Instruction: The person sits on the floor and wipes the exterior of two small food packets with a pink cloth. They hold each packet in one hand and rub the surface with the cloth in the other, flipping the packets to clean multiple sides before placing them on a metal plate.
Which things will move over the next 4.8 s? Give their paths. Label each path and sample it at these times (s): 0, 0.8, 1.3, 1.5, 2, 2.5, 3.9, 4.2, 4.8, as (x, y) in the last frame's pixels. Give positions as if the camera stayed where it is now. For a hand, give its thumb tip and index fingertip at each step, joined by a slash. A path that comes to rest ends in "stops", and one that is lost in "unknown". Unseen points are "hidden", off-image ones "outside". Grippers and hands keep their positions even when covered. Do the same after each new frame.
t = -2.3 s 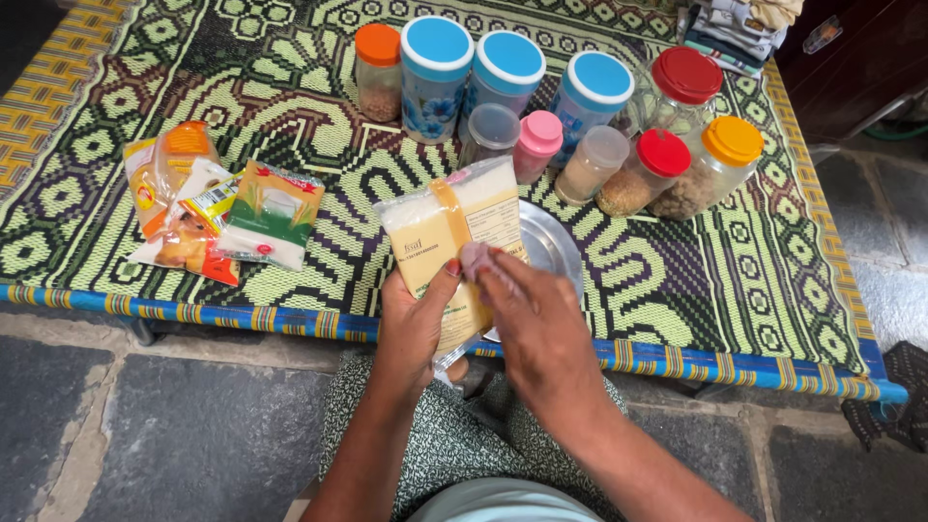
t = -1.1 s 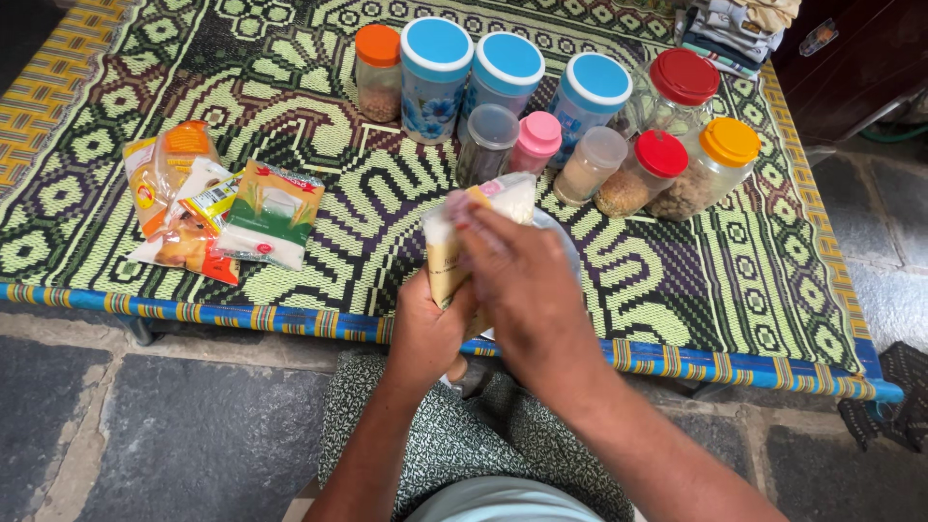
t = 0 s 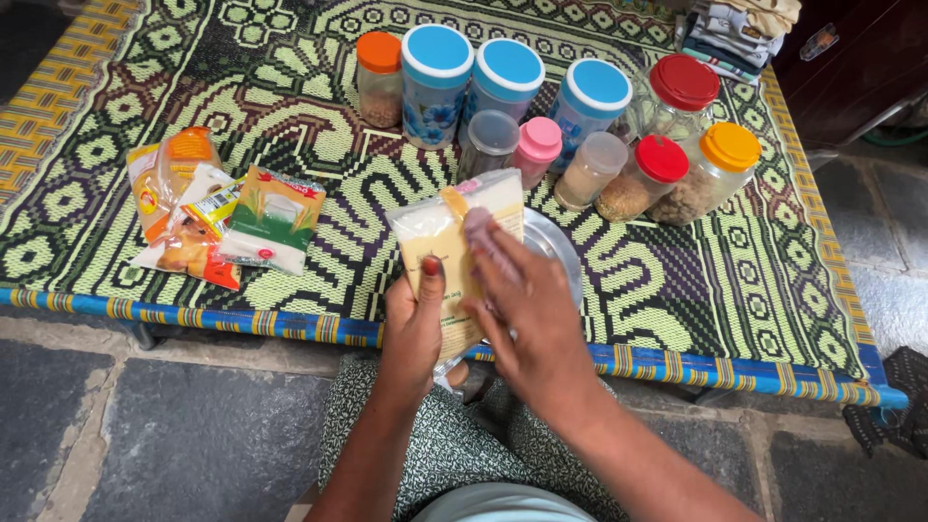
yellow and green sugar packet: (454, 261) (444, 261) (441, 264) (444, 265) (452, 263) (458, 266) (480, 263) (483, 266) (486, 269)
small pink cloth: (481, 232) (456, 262) (481, 252) (469, 245) (502, 224) (487, 243) (518, 229) (528, 215) (516, 216)
left hand: (427, 263)/(462, 273) (395, 258)/(437, 253) (392, 257)/(434, 246) (398, 257)/(441, 247) (401, 257)/(435, 252) (412, 261)/(448, 260) (484, 293)/(487, 273) stops
right hand: (474, 310)/(481, 247) (483, 314)/(461, 268) (497, 299)/(485, 252) (487, 293)/(475, 251) (518, 275)/(509, 227) (508, 294)/(500, 246) (528, 281)/(529, 236) (547, 263)/(543, 216) (532, 267)/(526, 220)

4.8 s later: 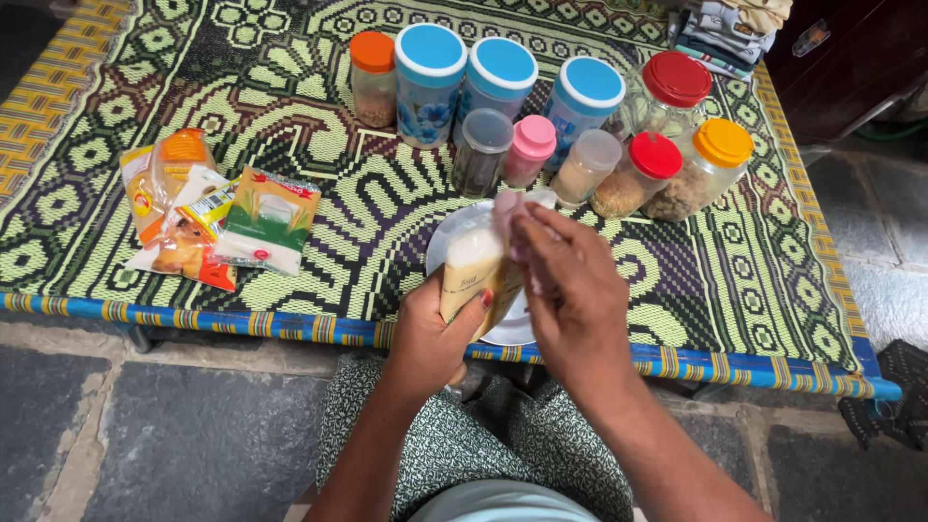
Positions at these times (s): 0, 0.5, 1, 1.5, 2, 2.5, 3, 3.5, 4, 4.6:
yellow and green sugar packet: (481, 268) (471, 269) (475, 278) (464, 261) (449, 267) (451, 278) (482, 280) (488, 285) (491, 268) (494, 287)
small pink cloth: (509, 215) (479, 225) (478, 246) (439, 286) (506, 255) (519, 257) (513, 273) (517, 267) (491, 279) (539, 221)
left hand: (486, 294)/(488, 273) (485, 298)/(490, 281) (455, 275)/(468, 247) (396, 267)/(438, 256) (404, 255)/(436, 247) (436, 262)/(444, 252) (471, 283)/(480, 270) (479, 297)/(488, 279) (493, 314)/(501, 285) (496, 315)/(503, 282)
right hand: (526, 265)/(519, 218) (497, 279)/(487, 227) (488, 292)/(488, 245) (462, 338)/(449, 293) (516, 294)/(512, 255) (528, 292)/(527, 258) (527, 304)/(522, 271) (533, 301)/(532, 262) (507, 325)/(495, 285) (546, 256)/(546, 217)

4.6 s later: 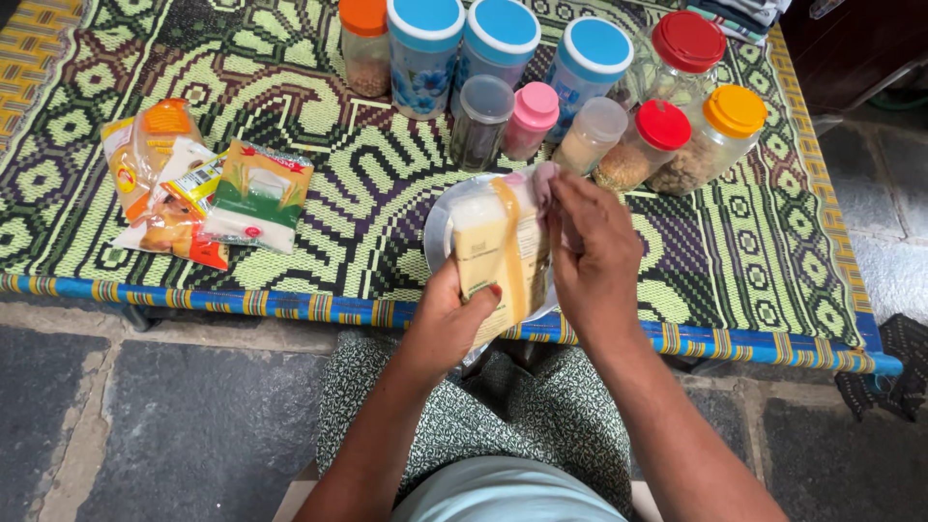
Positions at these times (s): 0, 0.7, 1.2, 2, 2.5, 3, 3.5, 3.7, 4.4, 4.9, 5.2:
yellow and green sugar packet: (496, 257) (476, 217) (528, 225) (442, 236) (473, 232) (480, 231) (499, 254) (506, 261) (511, 261) (513, 258) (505, 255)
small pink cloth: (544, 186) (505, 245) (537, 247) (577, 249) (489, 252) (504, 260) (555, 240) (540, 241) (544, 224) (559, 239) (564, 227)
left hand: (498, 286)/(504, 251) (425, 235)/(465, 206) (472, 250)/(397, 206) (445, 280)/(409, 228) (469, 261)/(464, 233) (483, 273)/(470, 234) (500, 294)/(492, 253) (508, 297)/(506, 253) (515, 296)/(515, 262) (511, 289)/(513, 257) (504, 290)/(504, 265)
right hand: (551, 223)/(551, 181) (499, 317)/(482, 226) (579, 251)/(567, 206) (579, 260)/(597, 214) (502, 327)/(488, 265) (520, 290)/(525, 249) (555, 274)/(555, 232) (545, 286)/(544, 243) (541, 274)/(547, 229) (559, 269)/(570, 226) (554, 260)/(573, 217)

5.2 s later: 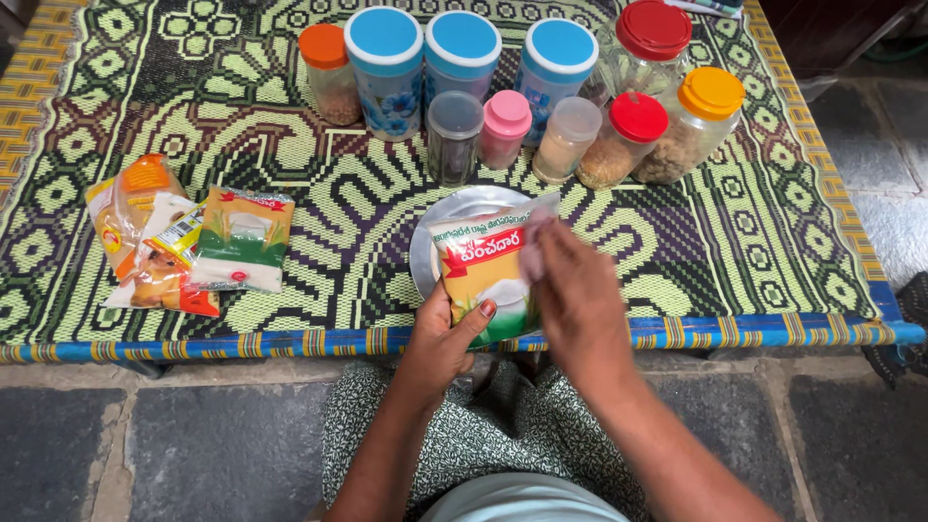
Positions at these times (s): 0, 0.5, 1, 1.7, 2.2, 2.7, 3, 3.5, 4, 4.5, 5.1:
yellow and green sugar packet: (487, 270) (478, 264) (472, 261) (479, 266) (484, 261) (470, 259) (466, 265) (464, 279) (486, 258) (485, 255) (468, 250)
small pink cloth: (536, 239) (501, 268) (503, 272) (502, 256) (469, 245) (494, 270) (488, 282) (513, 271) (520, 254) (520, 250) (456, 230)
left hand: (489, 306)/(488, 280) (478, 294)/(478, 267) (480, 298)/(475, 264) (486, 305)/(479, 258) (490, 310)/(487, 259) (465, 288)/(468, 264) (444, 271)/(459, 242) (464, 296)/(457, 283) (479, 297)/(477, 264) (475, 300)/(479, 272) (465, 299)/(468, 263)
right hand: (531, 273)/(543, 229) (525, 300)/(514, 262) (514, 303)/(508, 262) (516, 287)/(509, 246) (496, 293)/(486, 247) (516, 297)/(511, 258) (514, 308)/(507, 268) (530, 294)/(525, 258) (535, 287)/(531, 246) (529, 284)/(529, 242) (485, 285)/(463, 237)

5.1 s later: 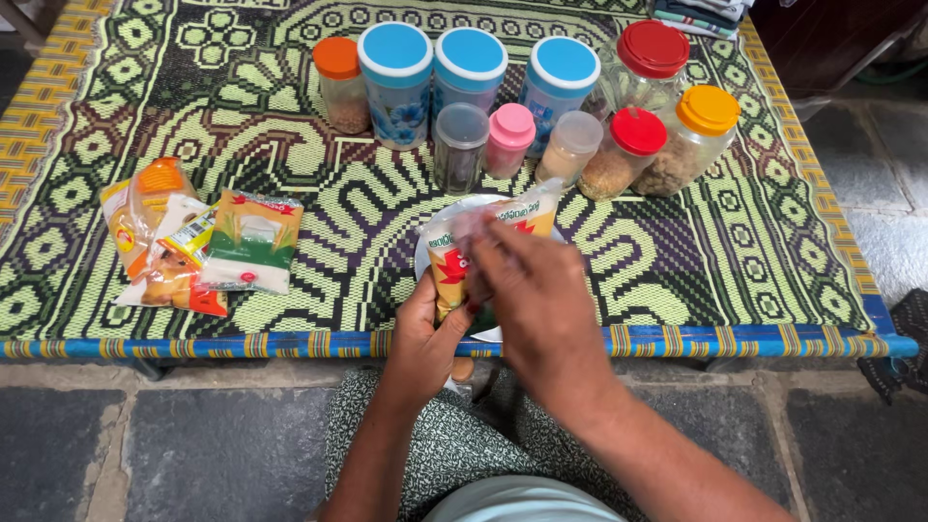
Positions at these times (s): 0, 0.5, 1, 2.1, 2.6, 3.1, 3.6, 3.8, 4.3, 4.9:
yellow and green sugar packet: (478, 254) (473, 254) (463, 255) (433, 246) (430, 247) (436, 245) stops
small pink cloth: (471, 232) (495, 242) (486, 233) (470, 244) (455, 249) (469, 239) (490, 222) (456, 253) (469, 224) (483, 216)
left hand: (474, 302)/(478, 267) (464, 290)/(464, 263) (467, 291)/(461, 262) (434, 277)/(428, 245) (429, 276)/(424, 245) (436, 279)/(432, 247) (438, 281)/(431, 247) (440, 281)/(433, 247) (444, 282)/(437, 250) (442, 285)/(437, 254)
right hand: (496, 286)/(478, 238) (512, 276)/(515, 226) (505, 279)/(493, 229) (489, 289)/(472, 238) (460, 302)/(460, 246) (492, 283)/(479, 240) (512, 274)/(496, 229) (493, 292)/(469, 245) (491, 278)/(475, 232) (496, 263)/(486, 217)

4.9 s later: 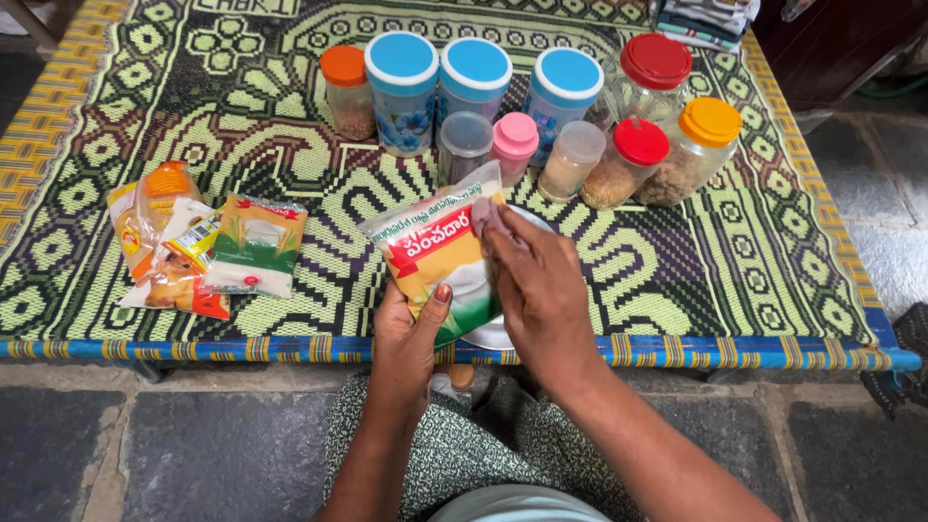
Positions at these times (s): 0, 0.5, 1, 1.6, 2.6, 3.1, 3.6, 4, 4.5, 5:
yellow and green sugar packet: (442, 254) (442, 245) (450, 257) (458, 263) (457, 263) (457, 257) (457, 260) (465, 262) stops
small pink cloth: (484, 220) (446, 255) (486, 230) (485, 215) (486, 225) (497, 221) (489, 227) (494, 224) (463, 241) (452, 245)
left hand: (443, 289)/(439, 258) (452, 289)/(437, 255) (459, 295)/(449, 264) (469, 301)/(462, 271) (459, 291)/(454, 266) (454, 290)/(451, 264) (459, 290)/(456, 266) (468, 296)/(465, 278) (461, 304)/(464, 278) (456, 305)/(462, 274)
right hand: (497, 267)/(487, 222) (486, 296)/(456, 246) (493, 275)/(485, 230) (492, 265)/(487, 223) (496, 269)/(490, 228) (503, 270)/(500, 227) (504, 272)/(499, 234) (499, 270)/(500, 231) (489, 288)/(477, 250) (490, 289)/(470, 248)

